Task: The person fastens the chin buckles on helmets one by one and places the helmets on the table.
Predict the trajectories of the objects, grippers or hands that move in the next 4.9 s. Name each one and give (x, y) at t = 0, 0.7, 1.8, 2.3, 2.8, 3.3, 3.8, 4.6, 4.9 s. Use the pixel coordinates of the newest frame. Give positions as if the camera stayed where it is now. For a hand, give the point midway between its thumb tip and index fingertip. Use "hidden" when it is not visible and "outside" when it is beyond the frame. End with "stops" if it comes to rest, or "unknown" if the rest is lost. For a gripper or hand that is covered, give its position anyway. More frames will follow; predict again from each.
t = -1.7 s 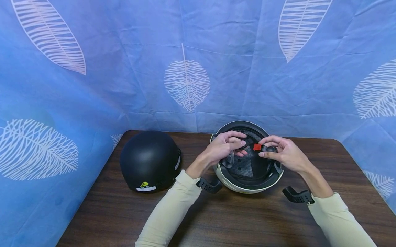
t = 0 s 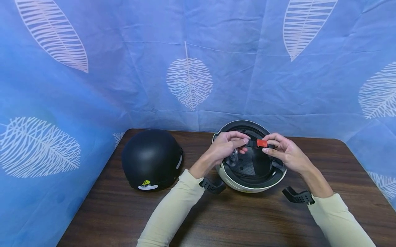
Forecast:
left hand: (254, 140) (254, 139) (256, 142) (257, 143) (258, 143) (258, 144) (258, 145) (251, 144) (242, 135)
right hand: (268, 146) (265, 148) (264, 150) (264, 150) (263, 150) (264, 151) (261, 152) stops

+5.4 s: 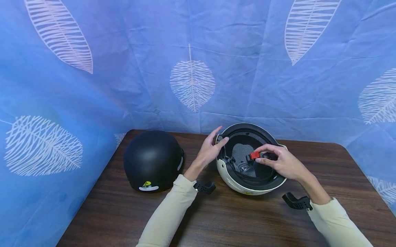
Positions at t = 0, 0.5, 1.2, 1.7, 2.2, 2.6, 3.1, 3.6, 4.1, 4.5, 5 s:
cream white helmet: (251, 159) (252, 159) (254, 159) (256, 159) (257, 159) (258, 158) (259, 157) (261, 159) (261, 158) (263, 157) (267, 158)
left hand: (230, 131) (231, 131) (233, 130) (234, 130) (237, 129) (237, 131) (242, 139) (247, 140) (248, 140) (248, 139) (254, 142)
right hand: (260, 157) (260, 158) (234, 166) (236, 165) (248, 157) (262, 151) (277, 148) (285, 145) (273, 145) (265, 142) (264, 143)

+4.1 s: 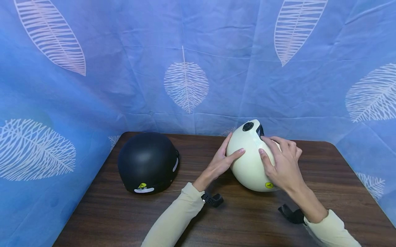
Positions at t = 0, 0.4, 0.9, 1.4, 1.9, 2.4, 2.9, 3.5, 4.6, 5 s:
cream white helmet: (255, 157) (256, 156) (260, 157) (267, 156) (277, 155) (282, 156) (288, 158) (289, 159) (292, 161) (293, 162)
left hand: (242, 140) (242, 139) (247, 141) (248, 143) (253, 147) (260, 147) (267, 146) (264, 147) (272, 149) (275, 151)
right hand: (265, 144) (258, 142) (257, 142) (272, 141) (295, 138) (305, 140) (307, 143) (306, 142) (314, 142) (310, 145)

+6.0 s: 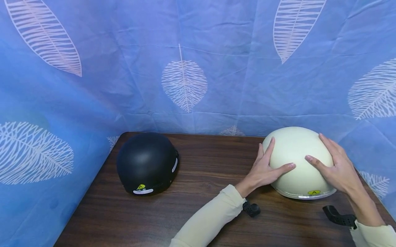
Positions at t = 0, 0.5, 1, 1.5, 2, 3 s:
right hand: (321, 145) (325, 145) (329, 146) (332, 149) (333, 150) (336, 150)

